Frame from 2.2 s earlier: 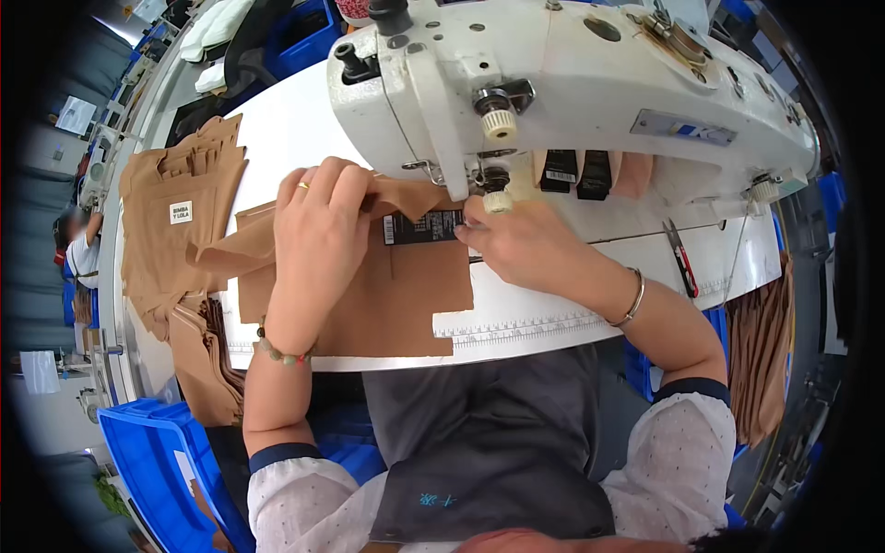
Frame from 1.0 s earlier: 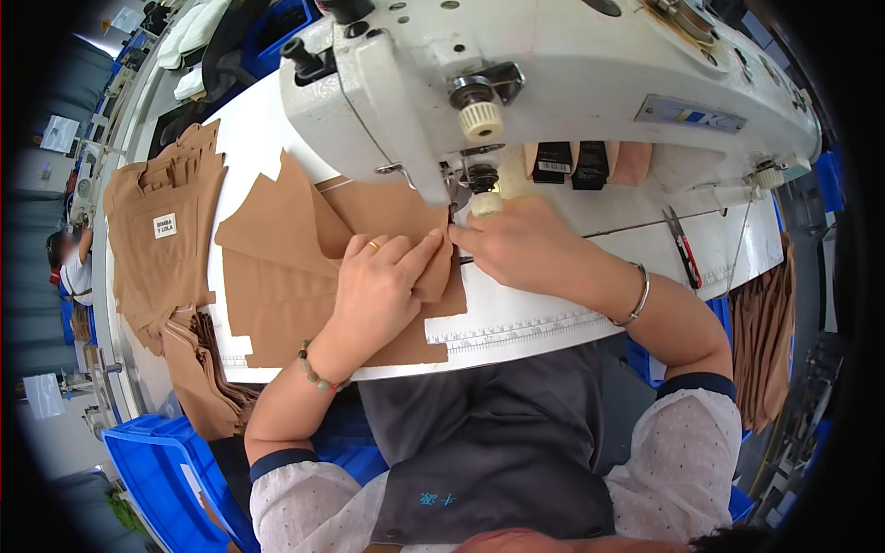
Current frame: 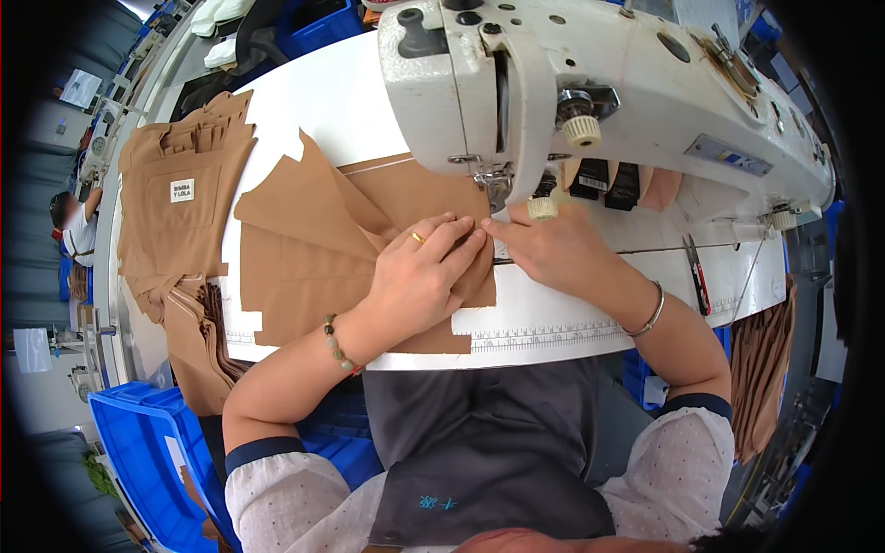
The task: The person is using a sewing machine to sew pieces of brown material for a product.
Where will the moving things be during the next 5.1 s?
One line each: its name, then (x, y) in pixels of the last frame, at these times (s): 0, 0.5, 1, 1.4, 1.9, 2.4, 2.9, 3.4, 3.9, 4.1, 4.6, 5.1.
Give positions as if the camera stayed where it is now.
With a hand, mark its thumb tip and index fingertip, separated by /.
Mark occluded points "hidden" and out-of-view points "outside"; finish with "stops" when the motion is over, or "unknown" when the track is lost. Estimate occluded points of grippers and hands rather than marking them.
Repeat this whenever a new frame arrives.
brown fabric pouch lining: (362, 252) (357, 225) (365, 227) (365, 226) (361, 215) (344, 188) (342, 184) (349, 216) (353, 259) (357, 263) (393, 288) (394, 291)
left hand: (454, 273)/(484, 230) (453, 230)/(479, 196) (446, 267)/(466, 253) (455, 267)/(474, 256) (446, 257)/(477, 243) (440, 211)/(465, 196) (439, 207)/(464, 191) (383, 246)/(361, 204) (336, 309)/(323, 250) (339, 326)/(331, 294) (419, 278)/(423, 249) (452, 250)/(449, 239)
right hand: (506, 246)/(489, 229) (519, 231)/(521, 230) (513, 238)/(496, 225) (513, 258)/(500, 253) (514, 259)/(501, 252) (509, 228)/(515, 227) (512, 236)/(511, 232) (461, 294)/(437, 256) (460, 319)/(437, 283) (458, 317)/(439, 282) (473, 324)/(478, 302) (477, 302)/(474, 288)

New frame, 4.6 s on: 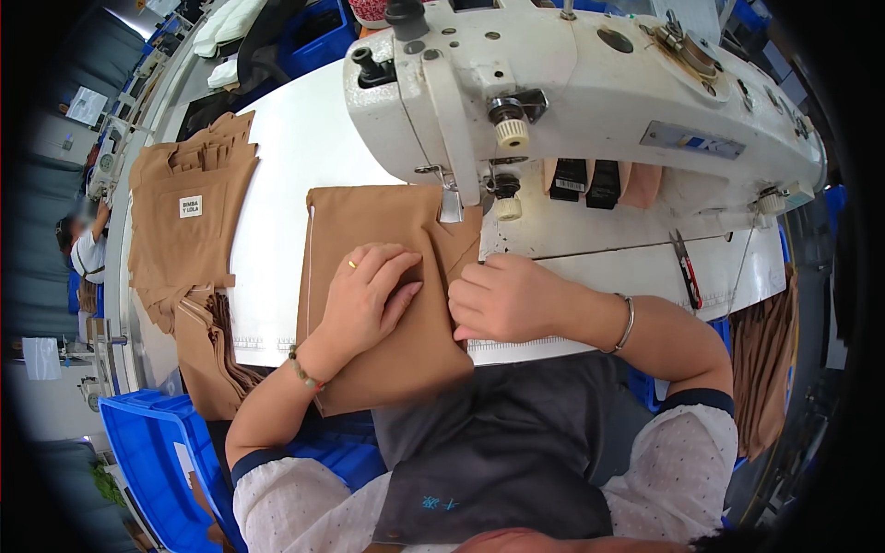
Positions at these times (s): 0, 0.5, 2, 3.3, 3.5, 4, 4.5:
left hand: (412, 283)/(415, 256) (443, 257)/(440, 246) (455, 242)/(451, 223) (452, 252)/(465, 214) (454, 246)/(470, 211) (443, 257)/(450, 226) (458, 415)/(455, 384)
right hand: (464, 326)/(468, 305) (468, 304)/(464, 291) (474, 310)/(464, 296) (483, 277)/(470, 265) (482, 271)/(479, 265) (487, 285)/(479, 275) (466, 407)/(456, 394)

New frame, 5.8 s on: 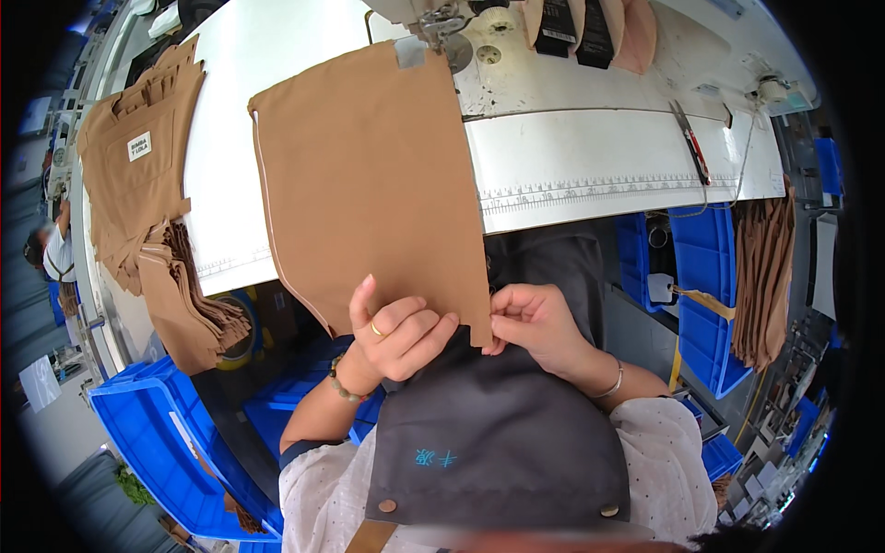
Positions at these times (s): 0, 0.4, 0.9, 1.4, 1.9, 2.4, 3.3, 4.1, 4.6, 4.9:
brown fabric pouch lining: (373, 194) (373, 194) (368, 185) (367, 196) (368, 178) (362, 151) (351, 103) (328, 67) (327, 67) (326, 58)
left hand: (434, 321)/(448, 316) (441, 328)/(449, 317) (414, 317)/(406, 300) (287, 243)/(273, 274) (290, 231)/(274, 260) (284, 188)/(257, 222) (280, 109)/(249, 140) (395, 118)/(412, 89) (411, 145)/(437, 112) (406, 125)/(429, 94)
right hand: (487, 316)/(476, 318) (492, 333)/(484, 329) (480, 333)/(484, 323) (486, 337)/(495, 325) (486, 323)/(489, 309) (481, 268)/(498, 263) (467, 164)/(477, 162) (461, 120)/(463, 116) (485, 133)/(467, 123) (481, 123)/(464, 111)

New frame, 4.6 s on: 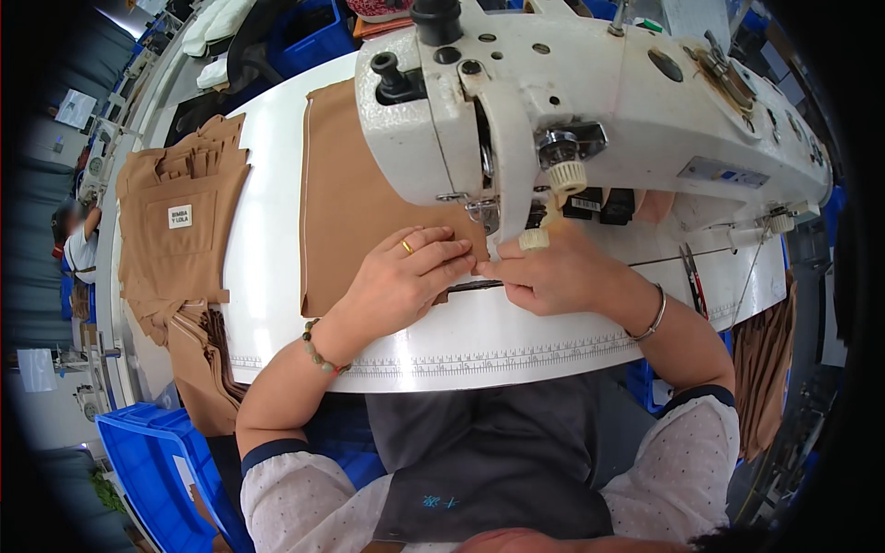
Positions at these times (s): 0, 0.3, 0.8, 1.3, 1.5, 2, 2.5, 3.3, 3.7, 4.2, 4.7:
brown fabric pouch lining: (371, 200) (370, 190) (352, 164) (350, 158) (349, 159) (331, 283) (368, 288) (366, 289) (369, 284) (368, 281) (361, 279)
left hand: (440, 286)/(467, 261) (438, 266)/(462, 242) (427, 216)/(453, 202) (422, 212)/(444, 198) (408, 216)/(412, 203) (427, 247)/(420, 228) (456, 229)/(445, 220) (455, 216)/(448, 202) (458, 211)/(456, 182) (457, 207)/(452, 178) (477, 369)/(467, 319)
right hand: (508, 283)/(492, 273) (506, 270)/(491, 258) (501, 253)/(506, 246) (504, 255)/(508, 251) (496, 269)/(494, 258) (470, 357)/(443, 314) (486, 313)/(487, 304) (487, 312)/(487, 304) (491, 303)/(489, 296) (494, 299)/(494, 294) (490, 360)/(488, 353)

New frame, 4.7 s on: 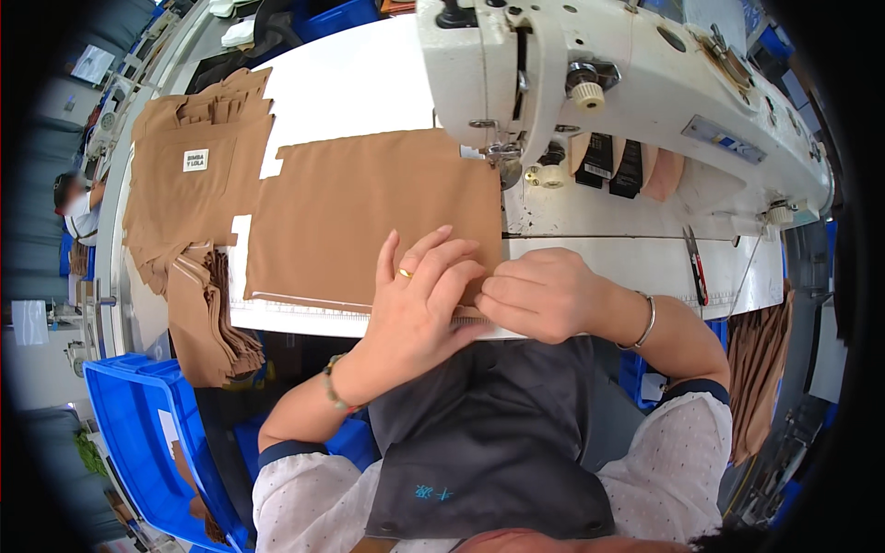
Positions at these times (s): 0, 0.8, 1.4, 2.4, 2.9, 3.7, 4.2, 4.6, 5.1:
brown fabric pouch lining: (376, 221) (376, 225) (375, 223) (379, 227) (380, 226) (383, 220) (381, 210) (374, 181) (368, 148)
left hand: (481, 325)/(477, 269) (447, 314)/(453, 311) (458, 292)/(460, 289) (460, 327)/(455, 329) (457, 330)/(465, 319) (475, 301)/(485, 284) (472, 269)/(470, 243) (473, 224)/(467, 205) (468, 184)/(466, 166)
right hand: (497, 312)/(496, 303) (501, 311)/(492, 297) (490, 299)/(492, 289) (501, 324)/(491, 307) (504, 325)/(494, 307) (506, 330)/(509, 323) (513, 310)/(513, 301) (509, 266)/(518, 266) (513, 215)/(515, 216)

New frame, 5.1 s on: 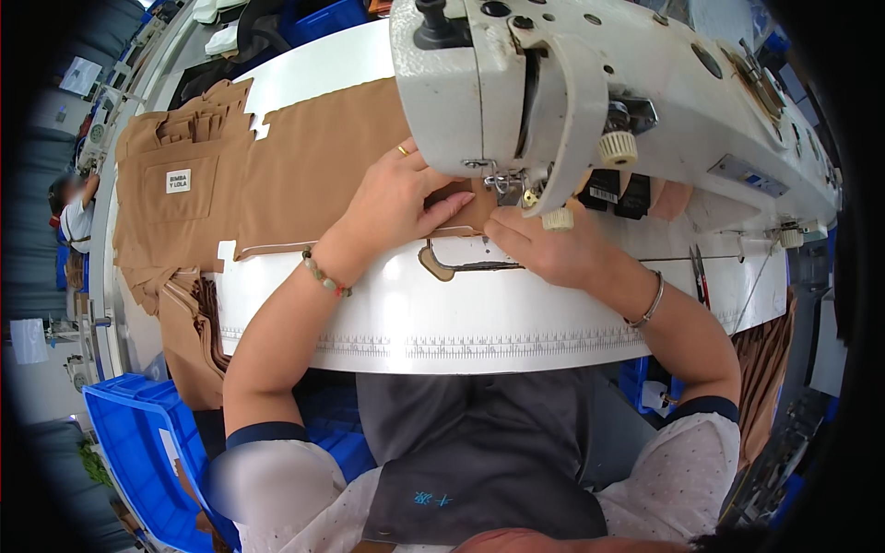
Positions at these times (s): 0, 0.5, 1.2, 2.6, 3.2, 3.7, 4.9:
brown fabric pouch lining: (353, 169) (351, 167) (353, 169) (344, 162) (334, 165) (328, 334) (423, 388)
left hand: (462, 204)/(459, 184) (466, 239)/(471, 224) (455, 246)/(473, 231) (452, 205)/(465, 192) (390, 224)/(371, 218) (208, 330)/(185, 351) (410, 343)/(385, 337)
right hand: (510, 238)/(512, 239) (502, 232)/(498, 226) (512, 245)/(495, 236) (505, 227)/(525, 225) (509, 226)/(508, 217) (433, 303)/(434, 231) (471, 344)/(465, 308)

